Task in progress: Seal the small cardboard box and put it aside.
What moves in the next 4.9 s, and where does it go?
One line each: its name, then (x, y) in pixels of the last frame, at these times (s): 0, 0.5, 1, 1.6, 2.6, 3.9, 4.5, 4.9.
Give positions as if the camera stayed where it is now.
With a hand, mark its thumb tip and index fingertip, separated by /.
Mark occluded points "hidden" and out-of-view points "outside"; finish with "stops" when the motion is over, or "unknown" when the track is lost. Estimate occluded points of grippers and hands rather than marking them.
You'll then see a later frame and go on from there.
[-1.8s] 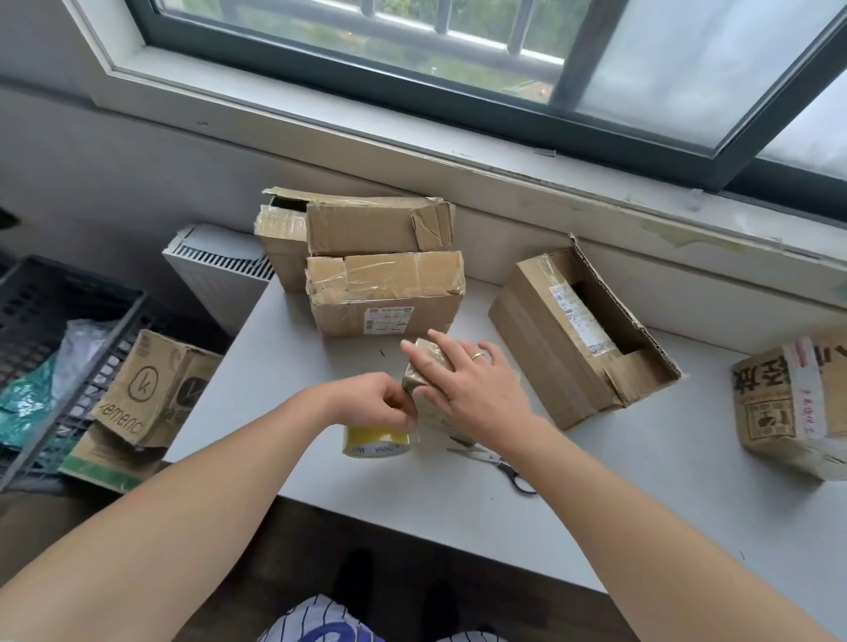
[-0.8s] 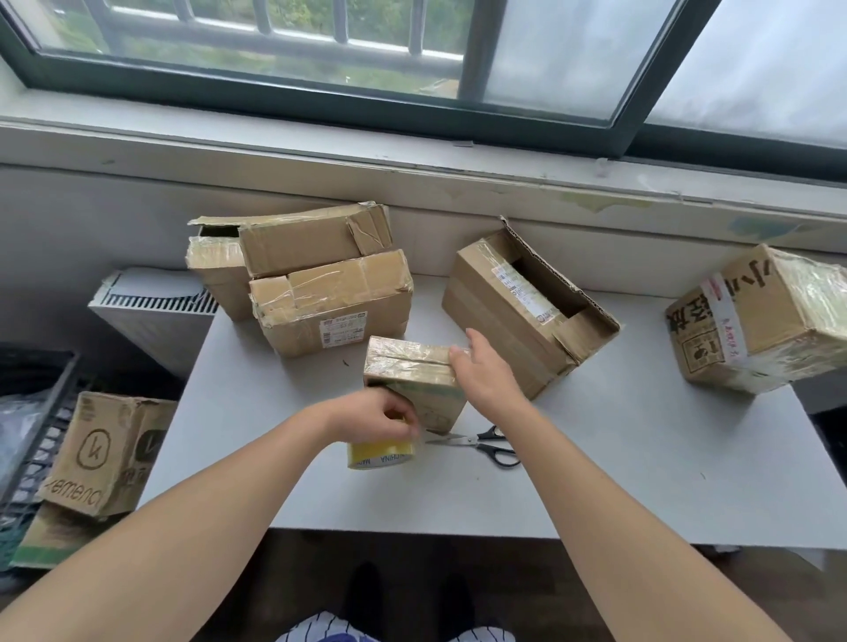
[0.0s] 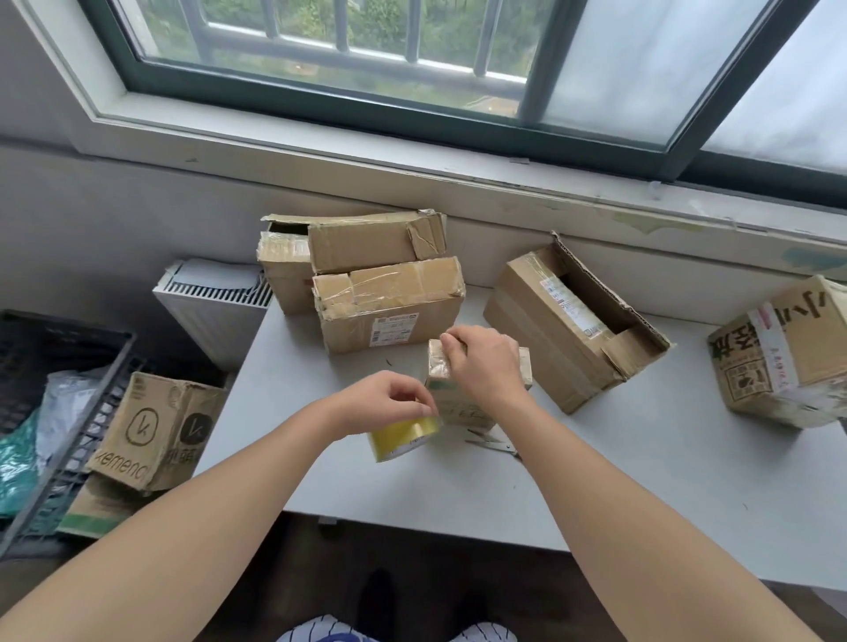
yellow tape roll: (402, 434) (421, 410) (445, 374) (466, 456) (446, 436) (395, 468) (395, 430) (404, 440)
small cardboard box with green stripe: (476, 383) (478, 392) (478, 392) (478, 392) (479, 374) (485, 342) (491, 354) (454, 373)
left hand: (426, 408)/(435, 416) (444, 393)/(454, 376) (471, 369)/(453, 326) (474, 407)/(460, 408) (457, 390)/(448, 397) (395, 409)/(371, 456) (402, 388)/(369, 437) (404, 365)/(407, 405)
right hand: (448, 336)/(442, 342) (441, 348)/(452, 372) (434, 321)/(447, 322) (457, 318)/(474, 317) (429, 335)/(442, 334) (474, 260)/(463, 274) (500, 263)/(490, 297) (464, 313)/(460, 357)

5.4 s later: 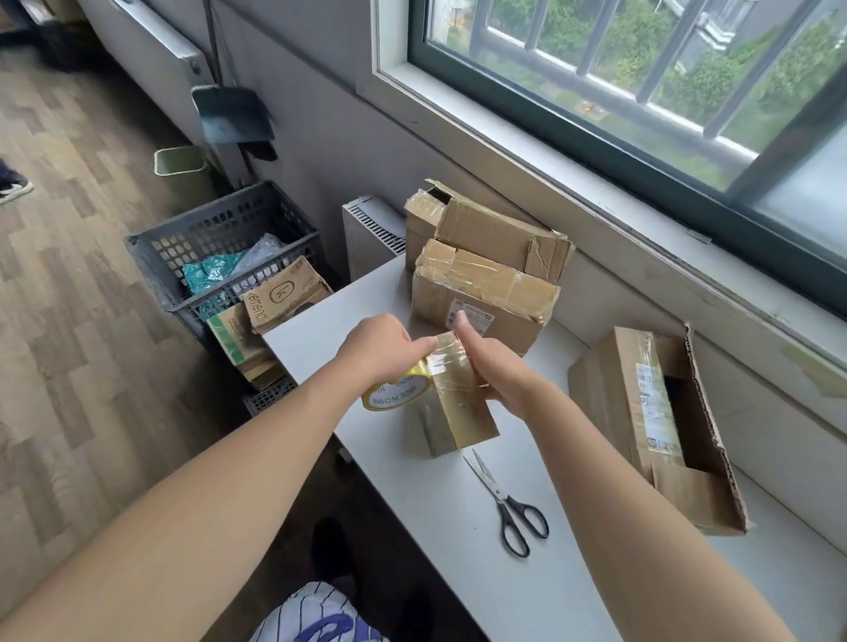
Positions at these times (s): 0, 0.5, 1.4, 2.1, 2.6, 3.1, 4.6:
yellow tape roll: (397, 384) (383, 407) (364, 331) (384, 311) (371, 311) (392, 302) (414, 363)
small cardboard box with green stripe: (454, 394) (461, 398) (497, 360) (520, 361) (504, 364) (503, 360) (472, 380)
left hand: (436, 335)/(397, 362) (414, 371)/(370, 386) (395, 315)/(354, 317) (417, 287)/(374, 295) (418, 291)/(376, 299) (444, 271)/(438, 302) (453, 351)/(443, 354)
right hand: (454, 316)/(439, 363) (463, 327)/(463, 354) (562, 307)/(541, 330) (585, 314)/(560, 336) (564, 311)/(542, 340) (575, 318)/(527, 323) (474, 311)/(466, 341)

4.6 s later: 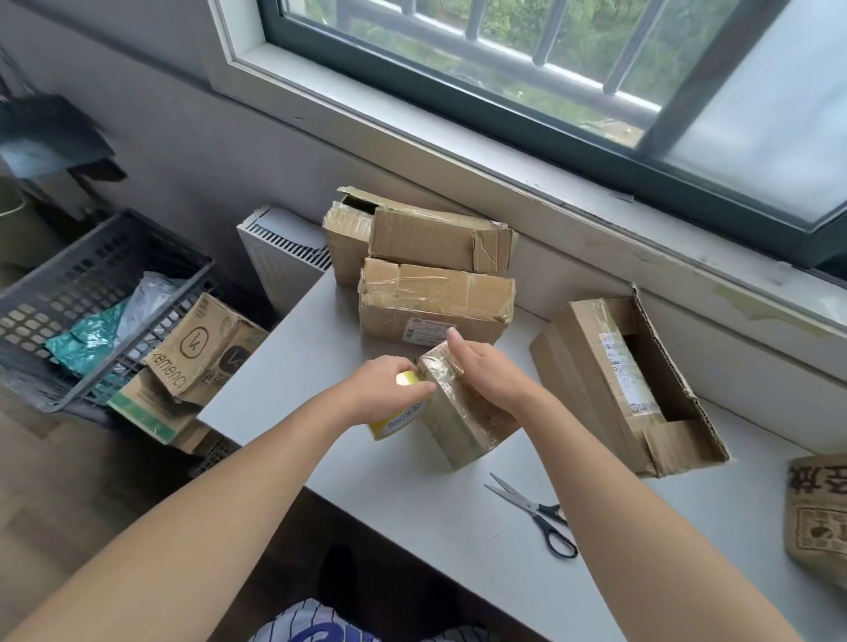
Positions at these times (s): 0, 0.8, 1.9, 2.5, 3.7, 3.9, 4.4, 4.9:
yellow tape roll: (396, 406) (426, 411) (473, 412) (470, 413) (477, 398) (471, 399) (468, 401) (452, 400)
small cardboard box with green stripe: (463, 408) (484, 404) (547, 383) stops
black-handled scissors: (537, 514) (537, 514) (560, 531) (594, 486) (563, 416) (565, 411) (554, 408) (564, 393)
left hand: (435, 382)/(422, 385) (459, 380)/(445, 388) (498, 375)/(481, 392) (501, 377)/(482, 389) (514, 375)/(506, 375) (510, 374)/(501, 373) (505, 383)/(493, 388) (490, 367)/(487, 386)
right hand: (444, 334)/(440, 363) (462, 353)/(480, 324) (571, 550)/(589, 566) (567, 476)/(583, 490) (545, 410)/(576, 438) (545, 414)/(580, 433) (531, 397)/(559, 426) (549, 396)/(579, 422)

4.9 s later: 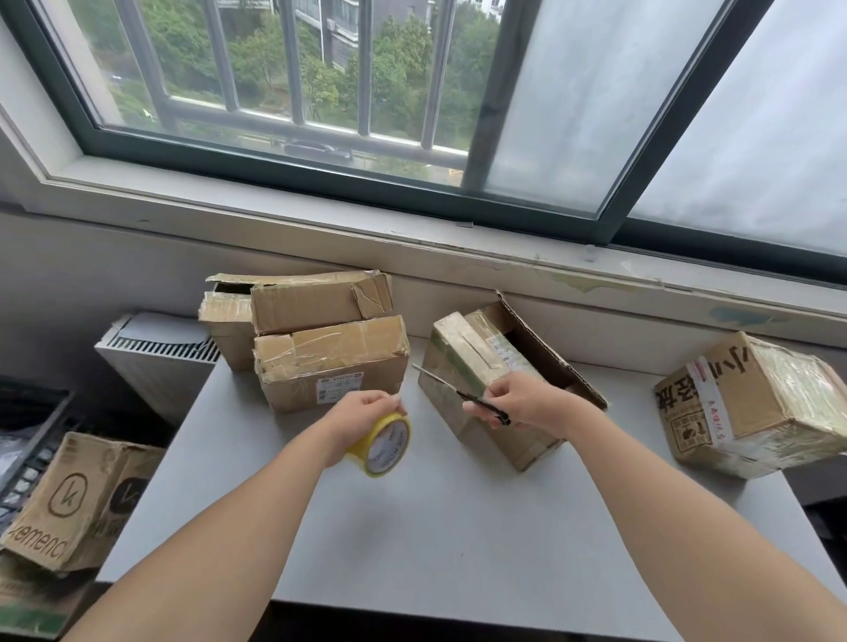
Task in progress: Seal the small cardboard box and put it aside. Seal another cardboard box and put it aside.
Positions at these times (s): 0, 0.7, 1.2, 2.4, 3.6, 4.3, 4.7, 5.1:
yellow tape roll: (380, 442) (396, 436) (390, 414) (390, 416) (507, 454) (706, 451) (671, 424) (605, 401)
small cardboard box with green stripe: (459, 368) (459, 368) (462, 372) (440, 383) (592, 464) (727, 460) (684, 409) (690, 406)
black-handled scissors: (470, 398) (469, 463) stops
left hand: (404, 399)/(406, 417) (418, 396)/(424, 414) (408, 370)/(417, 387) (425, 379)/(425, 396) (550, 427)/(548, 446) (752, 424)/(746, 437) (700, 394)/(702, 406) (626, 367)/(630, 383)
right hand: (457, 406)/(489, 418) (494, 469)/(506, 484) (466, 317)/(465, 309) (467, 372)/(453, 358) (623, 469)/(638, 453) (774, 460)/(799, 463) (729, 425)/(754, 419) (654, 380)/(654, 368)

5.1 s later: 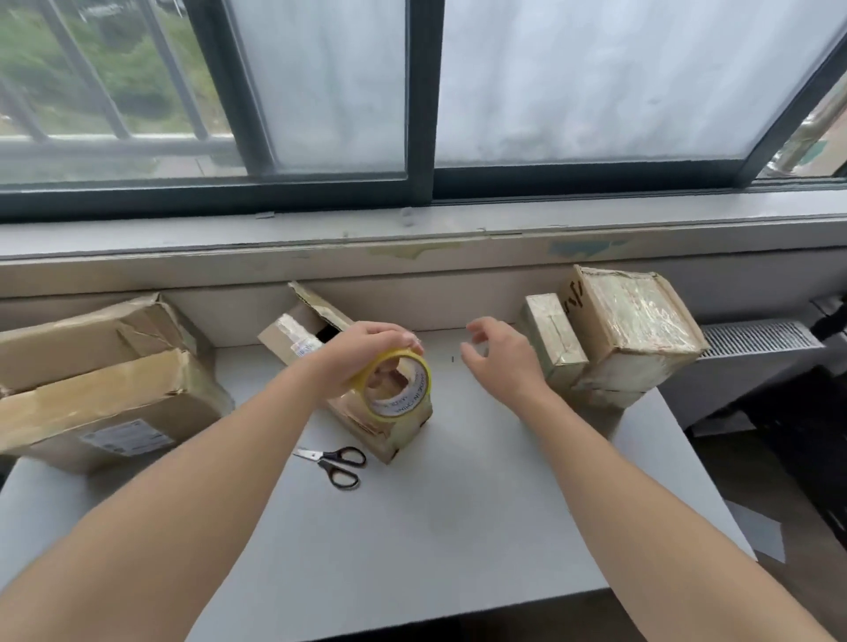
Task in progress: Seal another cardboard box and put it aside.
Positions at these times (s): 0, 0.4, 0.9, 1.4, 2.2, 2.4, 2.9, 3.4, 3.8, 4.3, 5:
yellow tape roll: (393, 384) (292, 363) (219, 409) (199, 424) (93, 527) (52, 580) outside outside outside (6, 547) (11, 552)
long cardboard box with loose flaps and white label: (344, 375) (319, 398) (301, 392) (313, 431) (324, 437) (320, 441) (220, 524) (208, 523) (185, 528) (194, 516) (201, 517)
left hand: (411, 341)/(418, 357) (309, 316)/(318, 333) (237, 365)/(242, 380) (225, 380)/(231, 398) (120, 468)/(129, 483) (79, 507)/(90, 530) outside (7, 539)/(20, 562) (34, 523)/(32, 544) (54, 517)/(81, 523) (66, 515)/(92, 518)
right hand: (464, 343)/(469, 329) (347, 392)/(362, 354) (278, 419)/(322, 364) (371, 456)/(345, 398) (297, 470)/(307, 389) (290, 473)/(293, 399) (188, 589)/(179, 497) (151, 593)/(161, 515) (132, 586)/(160, 516) (129, 581)/(159, 529) (135, 577)/(165, 516)

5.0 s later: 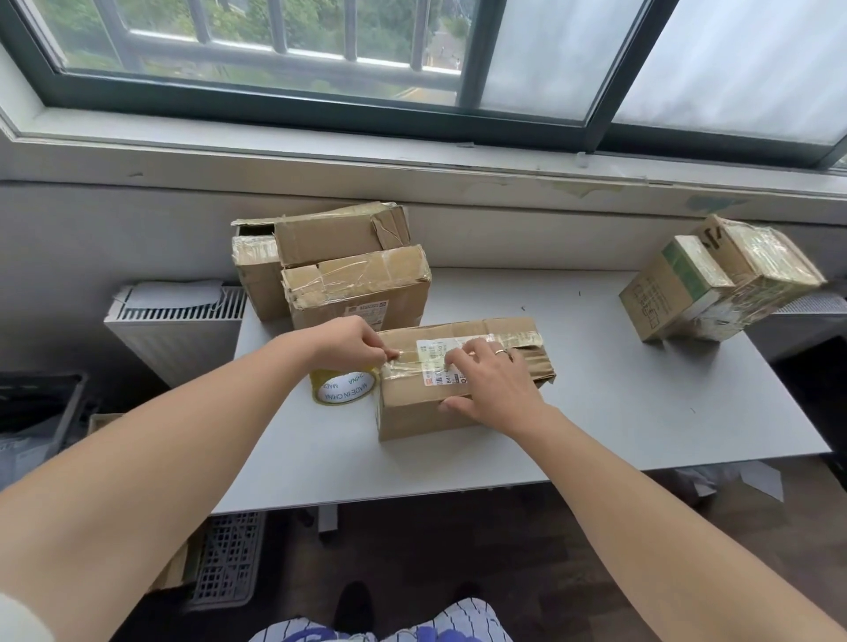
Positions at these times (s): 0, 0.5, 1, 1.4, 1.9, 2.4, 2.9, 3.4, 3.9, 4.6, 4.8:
yellow tape roll: (343, 380) (350, 374) (373, 374) (397, 377) (423, 392) (427, 405) (449, 399) (450, 390) (469, 413) (451, 416) (447, 435)
left hand: (386, 355)/(397, 362) (390, 337)/(398, 350) (424, 346)/(425, 362) (446, 349)/(445, 364) (467, 361)/(468, 376) (478, 381)/(465, 390) (495, 368)/(496, 382) (491, 359)/(490, 377) (508, 374)/(509, 395) (489, 380)/(480, 402) (491, 401)/(471, 412)
right hand: (439, 405)/(452, 364) (452, 392)/(460, 365) (473, 400)/(491, 358) (565, 385)/(562, 361) (507, 387)/(515, 358) (517, 378)/(546, 361) (586, 352)/(583, 366) (581, 350)/(577, 362) (573, 352)/(552, 358) (557, 355)/(544, 365) (554, 356)/(544, 369)

